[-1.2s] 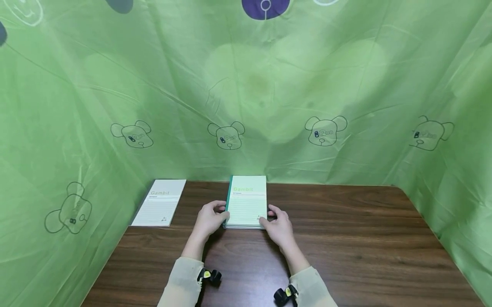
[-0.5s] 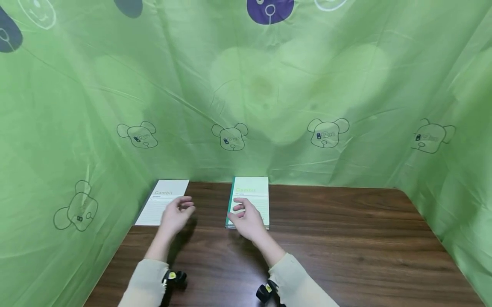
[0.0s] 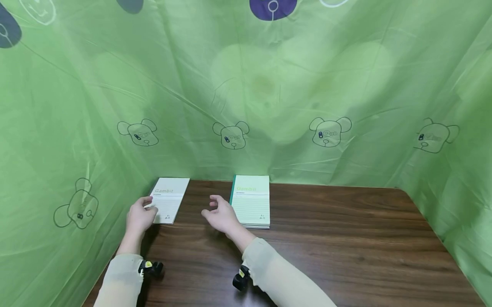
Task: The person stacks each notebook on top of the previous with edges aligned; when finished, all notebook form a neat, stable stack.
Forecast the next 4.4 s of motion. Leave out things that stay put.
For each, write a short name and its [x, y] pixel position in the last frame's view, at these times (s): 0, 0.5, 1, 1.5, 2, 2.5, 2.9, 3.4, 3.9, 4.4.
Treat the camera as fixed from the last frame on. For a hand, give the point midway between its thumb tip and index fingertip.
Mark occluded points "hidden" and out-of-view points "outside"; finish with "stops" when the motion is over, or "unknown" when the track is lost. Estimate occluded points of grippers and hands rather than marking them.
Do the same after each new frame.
white notebook with grey spine: [165, 200] [165, 200] [179, 203] [187, 210] [187, 211] [190, 210] [194, 203] [210, 193] [227, 186] [243, 189]
left hand: [149, 204] [150, 210] [163, 216] [166, 220] [160, 219] [168, 219] [171, 216] [185, 206] [203, 199] [219, 201]
right hand: [203, 206] [196, 213] [195, 219] [196, 223] [199, 225] [201, 220] [209, 213] [225, 203] [244, 201] [260, 204]

